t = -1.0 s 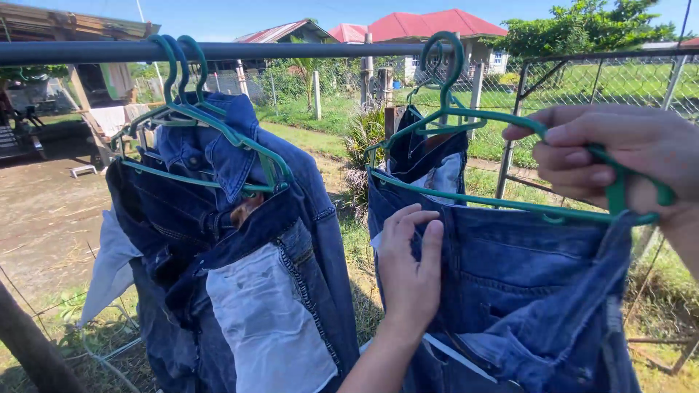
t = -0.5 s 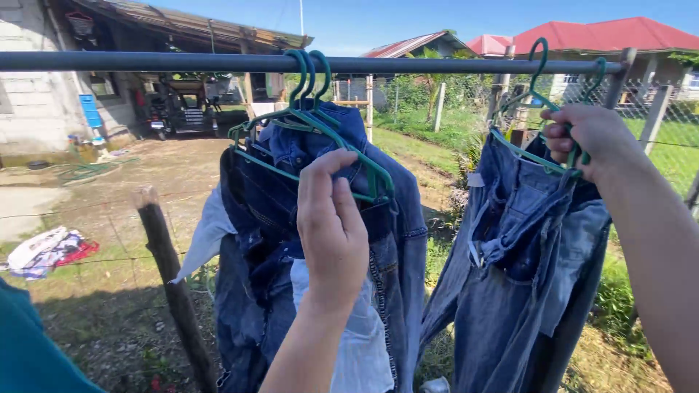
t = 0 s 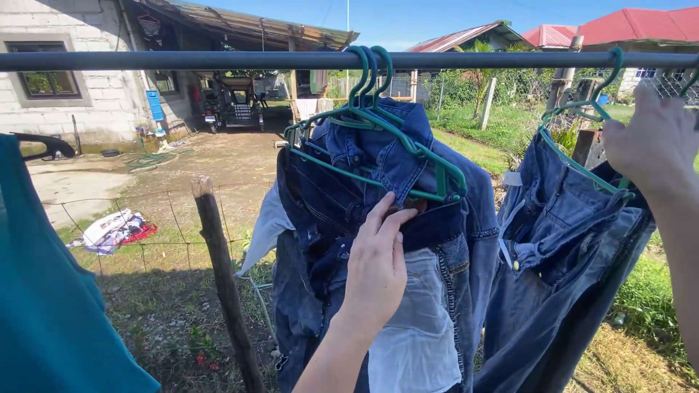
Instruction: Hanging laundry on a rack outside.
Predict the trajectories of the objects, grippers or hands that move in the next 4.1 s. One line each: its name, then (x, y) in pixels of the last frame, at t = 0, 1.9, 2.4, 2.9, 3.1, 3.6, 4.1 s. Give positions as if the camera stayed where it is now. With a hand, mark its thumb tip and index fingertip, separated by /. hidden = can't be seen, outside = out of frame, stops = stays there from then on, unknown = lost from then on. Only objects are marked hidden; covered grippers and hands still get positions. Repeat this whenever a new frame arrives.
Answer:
denim shirt on green hanger: (453, 207) (363, 238) (242, 263) (181, 231) (181, 241) (231, 266) (205, 276)
inside-out dark jeans on green hanger: (355, 278) hidden (579, 369) (429, 288) (375, 271) (361, 274) (356, 285)
inside-out dark jeans on blue hanger: hidden hidden (619, 274) (412, 178) (370, 163) (349, 182) (513, 278)
left hand: (397, 234)/(410, 209) (561, 171)/(514, 166) (310, 171)/(297, 190) (271, 169)/(256, 158) (272, 184)/(258, 184) (265, 185)/(220, 213) (249, 181)/(218, 203)

